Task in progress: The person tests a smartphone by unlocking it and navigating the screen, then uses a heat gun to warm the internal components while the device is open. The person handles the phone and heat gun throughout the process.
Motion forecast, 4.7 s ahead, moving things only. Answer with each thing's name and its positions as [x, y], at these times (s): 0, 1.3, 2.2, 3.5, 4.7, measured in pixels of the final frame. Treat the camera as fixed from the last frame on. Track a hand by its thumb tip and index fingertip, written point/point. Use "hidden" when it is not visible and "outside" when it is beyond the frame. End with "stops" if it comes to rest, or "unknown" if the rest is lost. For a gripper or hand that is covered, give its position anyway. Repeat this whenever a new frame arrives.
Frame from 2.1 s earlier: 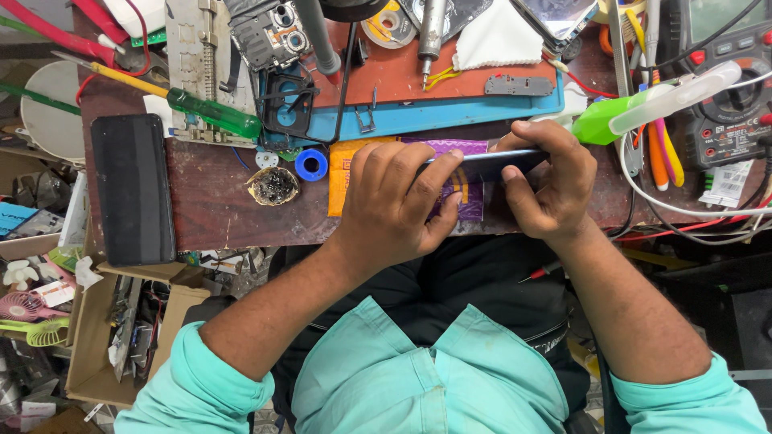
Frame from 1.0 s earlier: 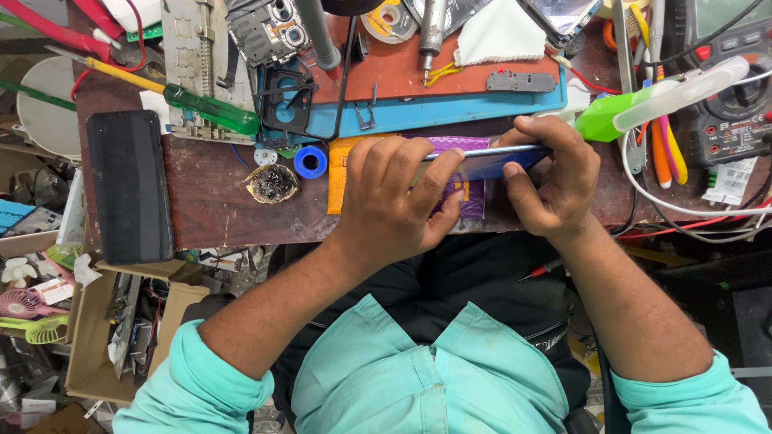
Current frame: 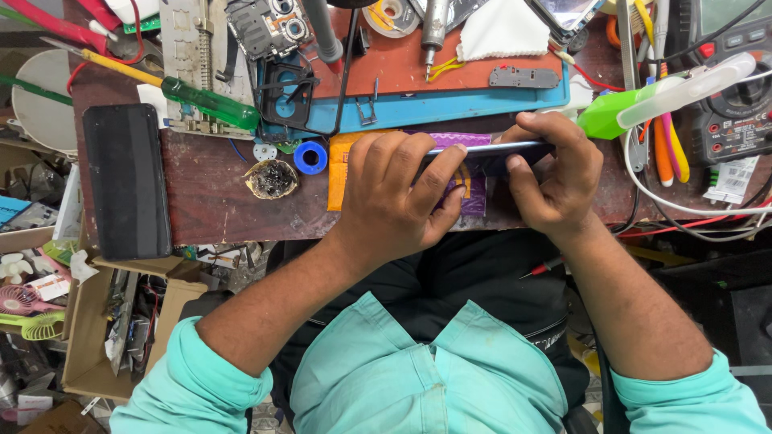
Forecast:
blue smartphone with open back: [470, 156] [470, 160] [472, 163] [465, 169] [440, 183]
left hand: [457, 190]/[459, 148] [463, 192]/[460, 148] [451, 186]/[427, 180] [438, 310]/[442, 297] [446, 315]/[456, 282]
right hand: [513, 155]/[524, 115] [512, 157]/[526, 116] [531, 154]/[530, 116] [524, 162]/[525, 124] [483, 180]/[481, 179]

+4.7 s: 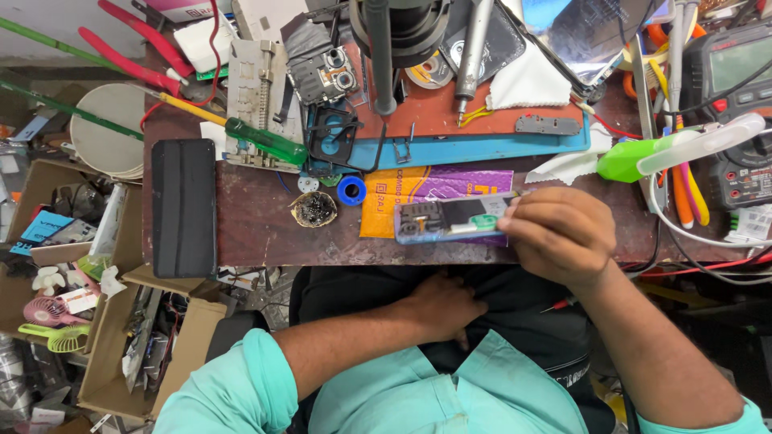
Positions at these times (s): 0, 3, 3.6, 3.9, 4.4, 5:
blue smartphone with open back: [464, 217] [462, 203] [461, 202] [461, 206] [471, 209] [477, 208]
grey pen-shaped electric screwdriver: [475, 46] [475, 46] [475, 46] [475, 46] [471, 42] [503, 106]
left hand: [463, 347]/[473, 314] [430, 239]/[398, 238] [432, 237]/[400, 237] [435, 246]/[402, 234] [442, 249]/[417, 188] [447, 252]/[413, 210]

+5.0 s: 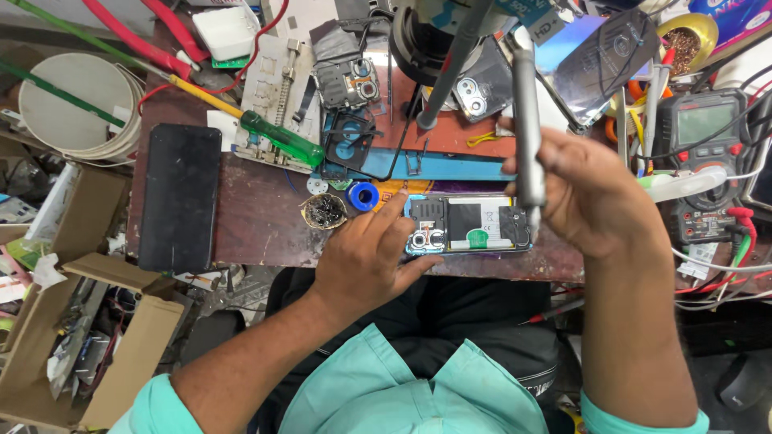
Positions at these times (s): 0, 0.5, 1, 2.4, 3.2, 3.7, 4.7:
grey pen-shaped electric screwdriver: [527, 135] [580, 140] [549, 153] [510, 153] [539, 155] [523, 163] [509, 159]
left hand: [434, 264]/[408, 221] [436, 264]/[422, 214] [435, 265]/[427, 207] [430, 207]/[428, 193] [431, 211]/[420, 216] [436, 223]/[425, 226] [427, 220]/[420, 217]
right hand: [544, 143]/[512, 123] [524, 159]/[570, 133] [502, 171]/[542, 144] [471, 171]/[495, 142] [501, 165]/[529, 144] [484, 174]/[514, 146] [468, 175]/[492, 150]

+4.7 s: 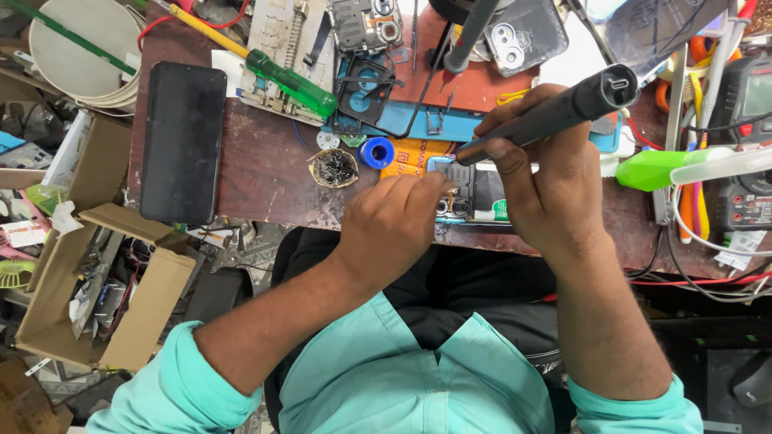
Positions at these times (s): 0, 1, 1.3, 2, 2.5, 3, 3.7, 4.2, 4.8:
grey pen-shaped electric screwdriver: [543, 121] [569, 133] [545, 129] [507, 110] [495, 106] [506, 120] [518, 120] [524, 124] [501, 137]
left hand: [444, 187]/[436, 183] [444, 184]/[430, 179] [445, 180]/[429, 186] [438, 181]/[425, 182] [430, 182]/[423, 177] [433, 183]/[421, 182] [424, 172]/[419, 166] [427, 173]/[422, 165] [428, 167]/[422, 161]
right hand: [493, 140]/[524, 112] [517, 145]/[556, 119] [493, 141]/[530, 117] [465, 138]/[491, 102] [460, 140]/[475, 108] [467, 139]/[491, 108] [482, 136]/[513, 103] [480, 142]/[511, 113] [459, 157]/[484, 126]

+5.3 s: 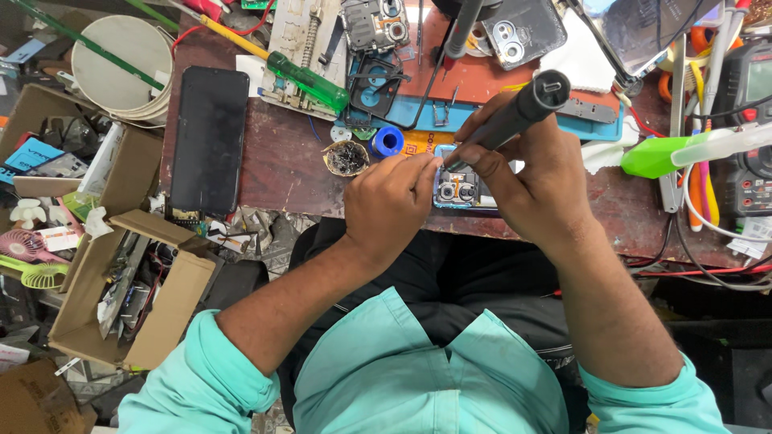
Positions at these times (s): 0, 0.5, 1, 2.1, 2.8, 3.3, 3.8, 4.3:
grey pen-shaped electric screwdriver: [505, 124] [507, 126] [543, 116] [563, 102] [556, 119] [559, 111] [586, 106] [575, 115]
left hand: [435, 163]/[431, 158] [438, 184]/[430, 176] [440, 184]/[431, 174] [443, 176]/[433, 169] [443, 177]/[434, 170] [444, 178]/[437, 171] [444, 180]/[439, 170] [448, 180]/[443, 168]
right hand: [466, 147]/[486, 116] [467, 147]/[493, 115] [489, 137]/[520, 111] [515, 114]/[547, 99] [511, 149]/[538, 115] [512, 132]/[542, 108] [529, 127]/[564, 95] [527, 130]/[555, 97]

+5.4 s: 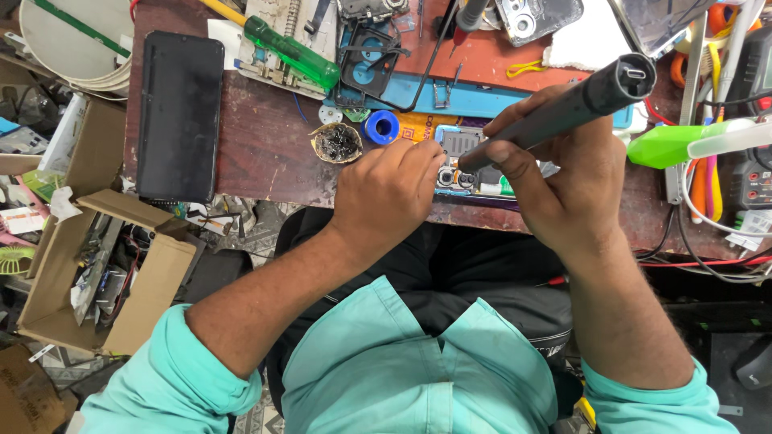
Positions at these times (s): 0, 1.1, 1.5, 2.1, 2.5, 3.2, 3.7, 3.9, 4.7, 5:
grey pen-shaped electric screwdriver: [552, 118] [532, 126] [538, 122] [578, 115] [555, 120] [507, 143] [523, 133] [524, 132] [552, 122] [535, 122]
left hand: [441, 158]/[434, 154] [439, 153]/[426, 154] [440, 159]/[434, 149] [444, 168]/[438, 155] [439, 157]/[434, 151] [438, 156]/[433, 151] [427, 172]/[421, 170] [424, 179]/[418, 178] stops
right hand: [496, 141]/[531, 114] [484, 150]/[507, 120] [487, 145]/[517, 115] [526, 130]/[566, 103] [502, 135]/[542, 102] [460, 165]/[476, 135] [474, 153]/[495, 126] [474, 155]/[498, 127] [492, 142]/[530, 111] [480, 143]/[514, 117]

